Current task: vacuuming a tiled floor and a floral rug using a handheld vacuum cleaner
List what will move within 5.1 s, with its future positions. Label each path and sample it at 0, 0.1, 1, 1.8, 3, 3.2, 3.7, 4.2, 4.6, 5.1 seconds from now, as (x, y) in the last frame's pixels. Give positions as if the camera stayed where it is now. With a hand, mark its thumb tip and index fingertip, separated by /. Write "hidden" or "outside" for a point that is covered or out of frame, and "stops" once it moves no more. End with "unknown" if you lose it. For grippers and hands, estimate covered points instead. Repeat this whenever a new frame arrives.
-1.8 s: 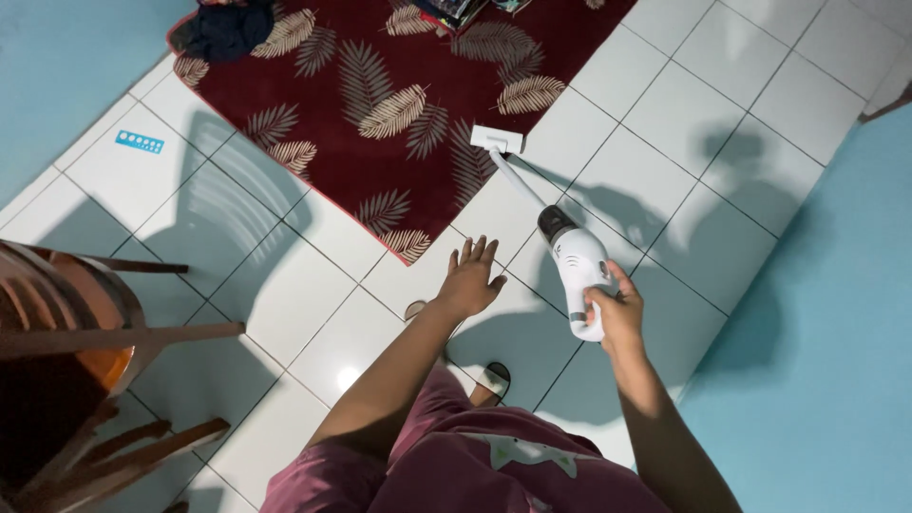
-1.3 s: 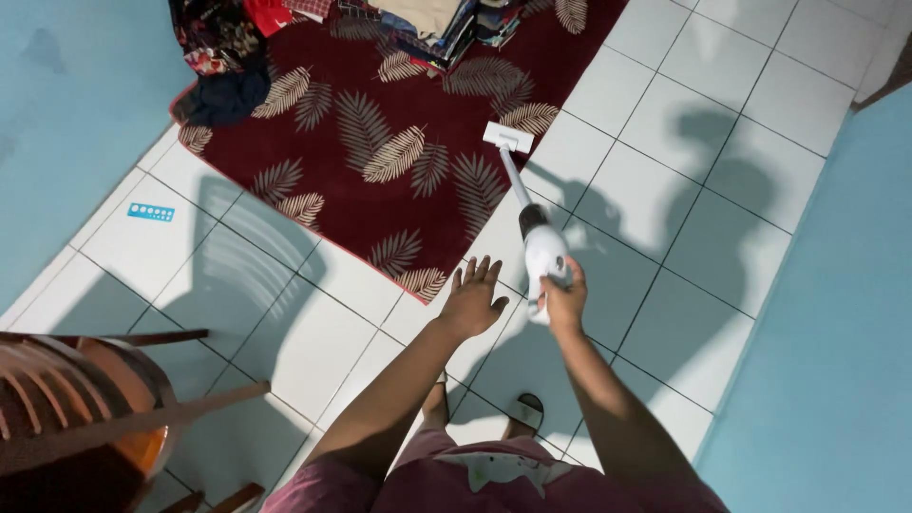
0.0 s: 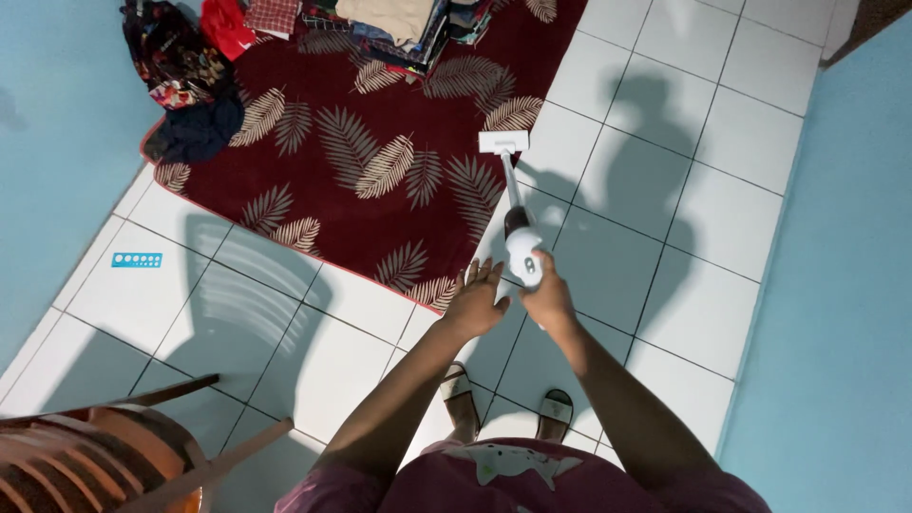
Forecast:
white handheld stick vacuum cleaner: (520, 239) (525, 245) (533, 222) (538, 216) (530, 124) (537, 80) (552, 23) (535, 106) (475, 143) (469, 127)
left hand: (508, 300)/(497, 261) (504, 299)/(495, 259) (509, 294)/(498, 255) (502, 287)/(491, 251) (502, 198)/(490, 170) (513, 160)/(498, 132) (516, 127)/(500, 100) (514, 151)/(503, 117) (476, 163)/(470, 125) (445, 155)/(439, 119)
right hand: (526, 285)/(542, 246) (528, 300)/(540, 259) (539, 273)/(557, 231) (539, 267)/(561, 228) (524, 168)/(547, 143) (530, 115)/(558, 85) (547, 56)/(571, 34) (525, 155)/(553, 130) (444, 195)/(477, 185) (443, 152)/(475, 154)

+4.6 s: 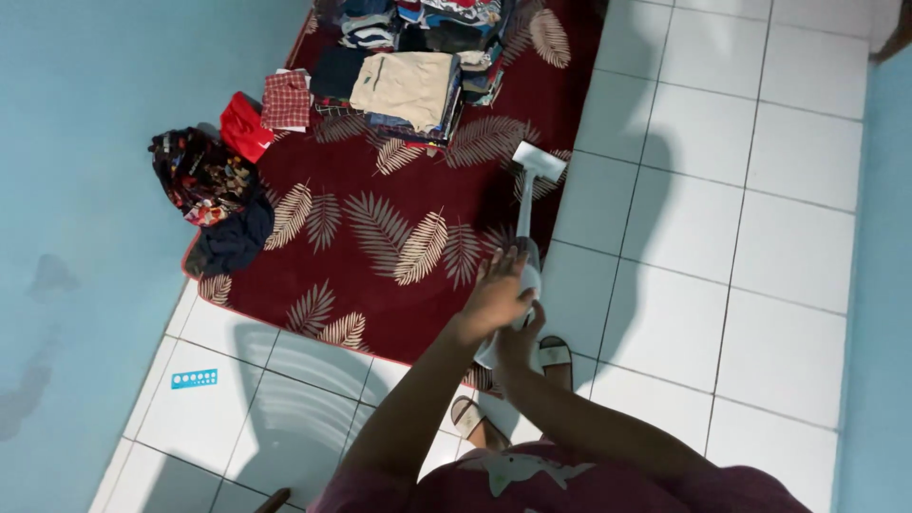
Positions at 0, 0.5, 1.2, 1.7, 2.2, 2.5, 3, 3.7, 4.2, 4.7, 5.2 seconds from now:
white handheld stick vacuum cleaner: (524, 256) (515, 240) (603, 106) (630, 67) (613, 147) (604, 218) (599, 308) (679, 392) (733, 458) outside outside
left hand: (535, 292)/(522, 250) (500, 286)/(488, 247) (570, 179)/(553, 147) (577, 172)/(558, 141) (576, 221)/(555, 192) (562, 282)/(541, 247) (573, 347)/(547, 310) (677, 463)/(645, 416) outside/(684, 488) outside outside
right hand: (501, 317)/(533, 299) (493, 271)/(524, 264) (593, 137)/(621, 129) (619, 98)/(646, 73) (613, 195)/(631, 154) (620, 267)/(631, 220) (617, 347)/(622, 321) (711, 424)/(713, 438) (754, 485)/outside outside outside

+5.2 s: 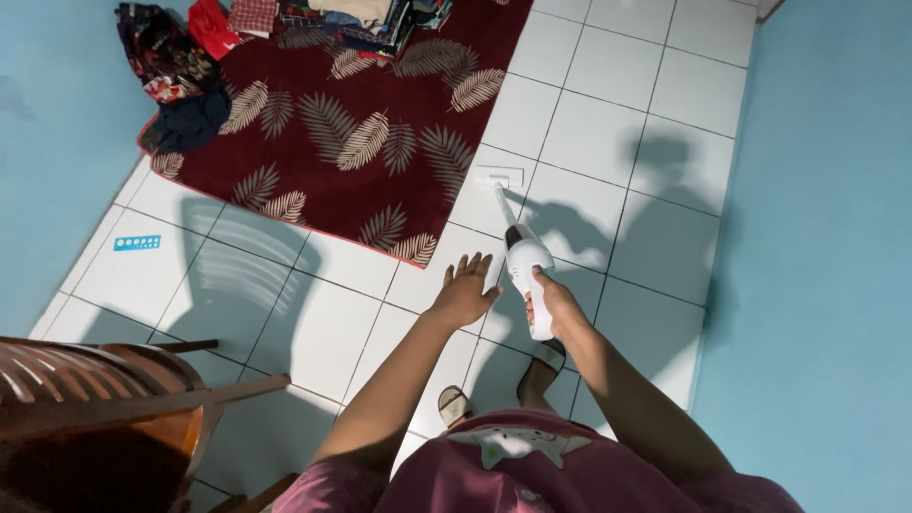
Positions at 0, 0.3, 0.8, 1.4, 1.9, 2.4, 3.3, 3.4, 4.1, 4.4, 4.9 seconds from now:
white handheld stick vacuum cleaner: (524, 255) (515, 272) (520, 251) (553, 154) (572, 80) (586, 12) outside outside outside outside outside
left hand: (499, 290)/(486, 255) (504, 295)/(493, 266) (515, 290)/(528, 260) (568, 179)/(565, 155) (589, 114)/(572, 77) (605, 38)/(592, 3) outside outside outside outside outside
right hand: (536, 268)/(529, 296) (528, 277)/(507, 293) (533, 266)/(511, 267) (561, 176)/(549, 185) (591, 108)/(576, 101) (583, 37)/outside outside outside outside outside outside

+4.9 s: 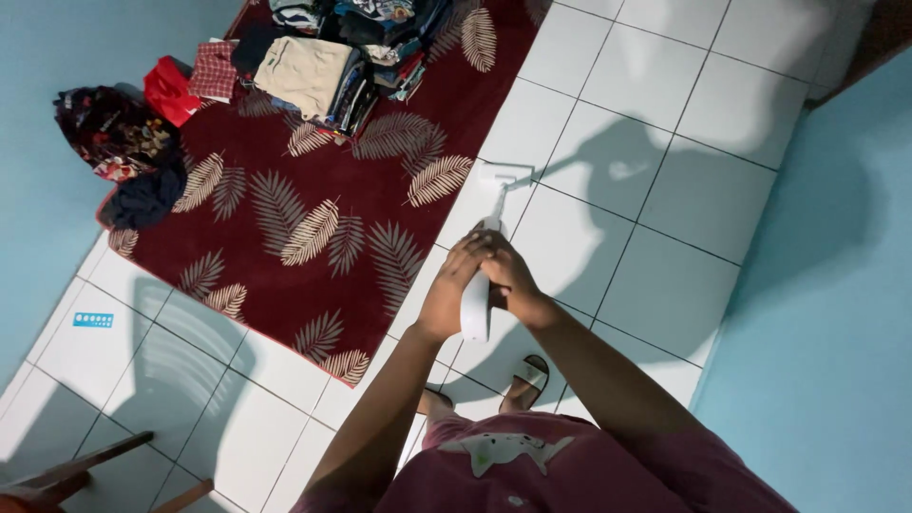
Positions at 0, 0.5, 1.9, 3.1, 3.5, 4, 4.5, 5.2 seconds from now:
white handheld stick vacuum cleaner: (480, 272) (495, 298) (533, 230) (548, 225) (549, 226) (523, 263) (516, 261) (580, 179)
left hand: (507, 293)/(493, 249) (524, 326)/(504, 281) (528, 288)/(523, 237) (510, 296)/(492, 254) (518, 287)/(494, 237) (493, 304)/(474, 252) (490, 316)/(481, 262) (570, 236)/(561, 177)
right hand: (475, 273)/(467, 258) (483, 309)/(483, 284) (529, 289)/(542, 244) (554, 281)/(565, 230) (551, 277)/(571, 230) (531, 270)/(545, 252) (518, 273)/(556, 255) (581, 192)/(594, 178)

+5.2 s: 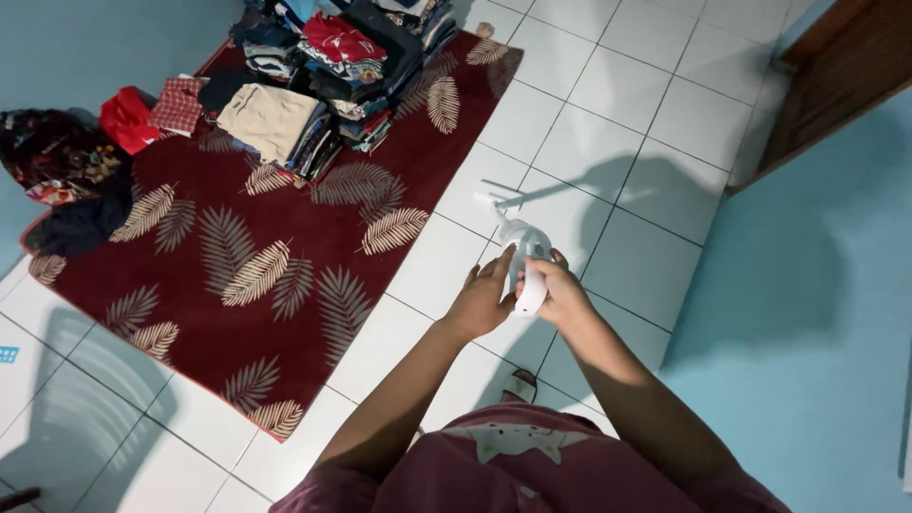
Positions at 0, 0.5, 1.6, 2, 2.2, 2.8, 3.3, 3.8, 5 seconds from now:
white handheld stick vacuum cleaner: (526, 249) (542, 213) (529, 121) (548, 90) (569, 85) (587, 99) (561, 137) (562, 127) (591, 118)
left hand: (514, 300)/(508, 246) (532, 254)/(543, 229) (536, 152)/(526, 142) (566, 124)/(561, 110) (585, 110)/(573, 103) (594, 97)/(600, 46) (584, 142)/(584, 105) (576, 138)/(572, 99) (599, 117)/(604, 87)
right hand: (527, 261)/(540, 249) (552, 221)/(558, 207) (553, 135)/(548, 115) (538, 114)/(559, 59) (549, 82)/(559, 67) (566, 100)/(575, 90) (548, 131)/(546, 121) (581, 126)/(560, 92) (572, 128)/(578, 102)

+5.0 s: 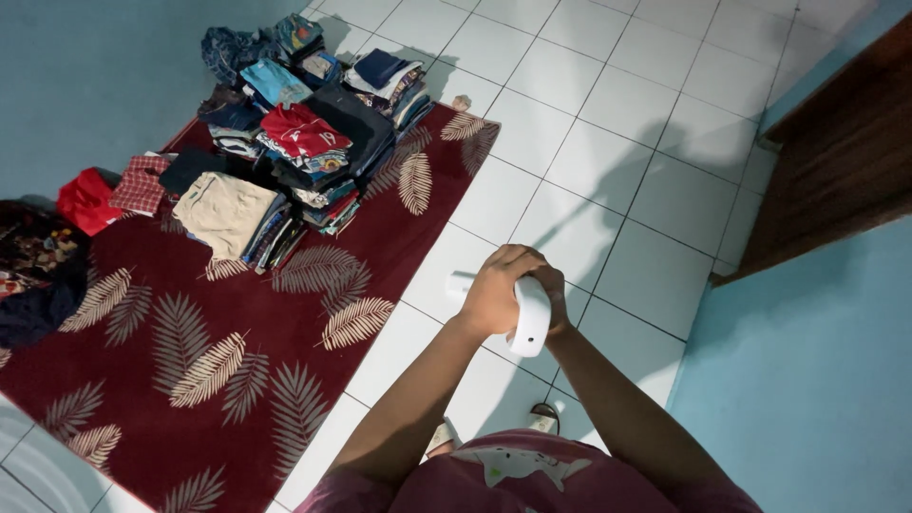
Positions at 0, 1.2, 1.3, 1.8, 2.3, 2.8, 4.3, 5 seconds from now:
white handheld stick vacuum cleaner: (527, 305) (518, 285) (520, 291) (527, 311) (525, 318) (524, 325) (472, 289) (531, 234)
left hand: (539, 300)/(542, 268) (532, 278)/(535, 248) (531, 282)/(534, 252) (535, 301)/(535, 271) (556, 331)/(546, 292) (543, 313)/(542, 285) (492, 293)/(497, 259) (564, 234)/(558, 173)
right hand: (504, 324)/(512, 285) (497, 281)/(503, 270) (495, 312)/(505, 279) (500, 318)/(508, 286) (506, 315)/(513, 292) (516, 310)/(510, 297) (463, 271)/(466, 251) (525, 219)/(519, 212)

